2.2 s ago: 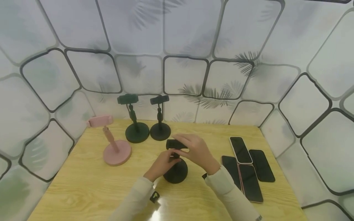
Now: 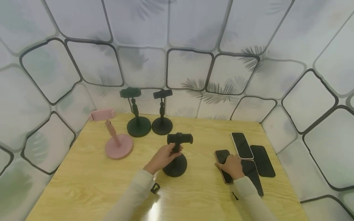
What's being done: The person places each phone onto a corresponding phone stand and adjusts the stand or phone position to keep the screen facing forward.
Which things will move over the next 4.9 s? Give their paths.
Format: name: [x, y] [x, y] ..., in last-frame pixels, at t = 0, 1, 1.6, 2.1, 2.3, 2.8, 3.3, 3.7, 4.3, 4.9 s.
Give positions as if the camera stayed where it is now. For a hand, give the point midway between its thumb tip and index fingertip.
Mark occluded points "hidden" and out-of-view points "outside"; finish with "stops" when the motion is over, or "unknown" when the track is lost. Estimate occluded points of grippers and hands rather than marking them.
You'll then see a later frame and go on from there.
black phone stand: [176, 154] [176, 154] [176, 154] [179, 153] [179, 154] [176, 159] [175, 164] stops
phone in pink case: [225, 166] [219, 160] [190, 151] [184, 145] [181, 142] [179, 141] [181, 139] [181, 137] [184, 137] [189, 137]
left hand: [181, 152] [181, 152] [181, 151] [184, 150] [186, 148] [183, 148] [183, 147] [175, 140] stops
right hand: [223, 161] [220, 154] [212, 138] [193, 132] [188, 131] [181, 132] [181, 131] [179, 131] [182, 130] [182, 129]

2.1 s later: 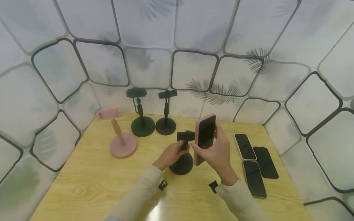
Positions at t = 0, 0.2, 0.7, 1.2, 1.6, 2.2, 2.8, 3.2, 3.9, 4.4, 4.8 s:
black phone stand: [183, 153] [183, 154] [181, 158] [180, 164] [180, 166] [181, 165] [182, 165] [185, 165] [185, 163] [185, 162] [184, 157]
phone in pink case: [205, 139] [201, 138] [199, 135] [200, 134] [199, 133] [202, 132] [208, 133] [215, 134] [214, 130] [213, 128] [209, 127]
left hand: [188, 150] [190, 148] [188, 148] [187, 147] [180, 139] [181, 140] [180, 139] [182, 139] [181, 140] [180, 138] [179, 132]
right hand: [199, 132] [193, 130] [187, 132] [187, 131] [185, 130] [187, 130] [188, 129] [191, 128] [191, 127] [190, 125] [189, 120]

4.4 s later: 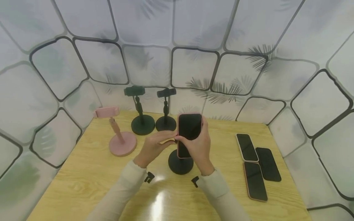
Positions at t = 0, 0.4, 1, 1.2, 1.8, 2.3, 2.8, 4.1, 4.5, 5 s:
black phone stand: [181, 163] [180, 158] [182, 157] [182, 157] [182, 157] [185, 151] [192, 140] [201, 125] stops
phone in pink case: [189, 135] [188, 130] [187, 130] [187, 130] [187, 130] [191, 124] [199, 114] [209, 101] stops
left hand: [176, 138] [175, 132] [185, 140] [185, 141] [184, 142] [187, 136] [195, 127] [203, 116] [176, 113] [168, 107]
right hand: [187, 125] [186, 120] [189, 120] [191, 120] [202, 132] [215, 154] [226, 163] [253, 175] [251, 175] [252, 180]

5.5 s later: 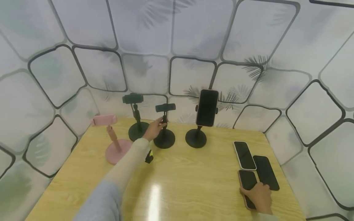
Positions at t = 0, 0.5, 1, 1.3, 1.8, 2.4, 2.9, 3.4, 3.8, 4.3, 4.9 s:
black phone stand: [165, 126] [167, 137] [174, 149] [176, 151] [179, 151] [179, 151] [180, 152] [183, 154] stops
phone in pink case: [250, 188] [246, 186] [240, 182] [235, 179] [228, 169] [225, 165] [225, 164] [225, 162] [223, 150] [212, 141] [197, 139]
left hand: [167, 122] [171, 133] [178, 145] [179, 146] [184, 148] [184, 148] [185, 149] [189, 150] stops
right hand: [249, 189] [245, 185] [240, 180] [235, 175] [228, 166] [223, 162] [224, 161] [223, 158] [221, 147] [209, 137] [194, 136]

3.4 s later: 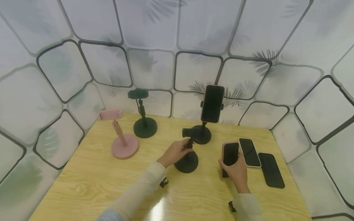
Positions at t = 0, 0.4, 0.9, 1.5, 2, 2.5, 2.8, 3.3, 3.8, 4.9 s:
black phone stand: [188, 150] [188, 151] [188, 150] [188, 151] [187, 152] [185, 154] [185, 155] [185, 160] stops
phone in pink case: [230, 159] [228, 147] [219, 137] [203, 135] [199, 136] [196, 135] [196, 134] stops
left hand: [194, 146] [194, 146] [194, 146] [193, 147] [193, 146] [192, 146] [191, 146] [192, 146] [191, 147] [186, 135]
right hand: [228, 155] [226, 144] [214, 134] [199, 132] [195, 131] [191, 131] [190, 131] [190, 129] stops

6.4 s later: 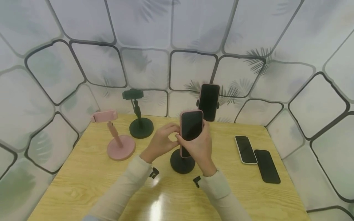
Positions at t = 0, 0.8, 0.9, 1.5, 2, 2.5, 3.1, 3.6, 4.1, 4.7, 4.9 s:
left hand: [182, 137] [182, 138] [181, 137] [180, 136] [178, 134] [177, 133] [176, 133] [176, 133] [176, 131] [184, 139] [185, 141]
right hand: [188, 127] [189, 126] [189, 126] [188, 125] [189, 125] [188, 122] [187, 122] [187, 122] [188, 120] [196, 124] [202, 129]

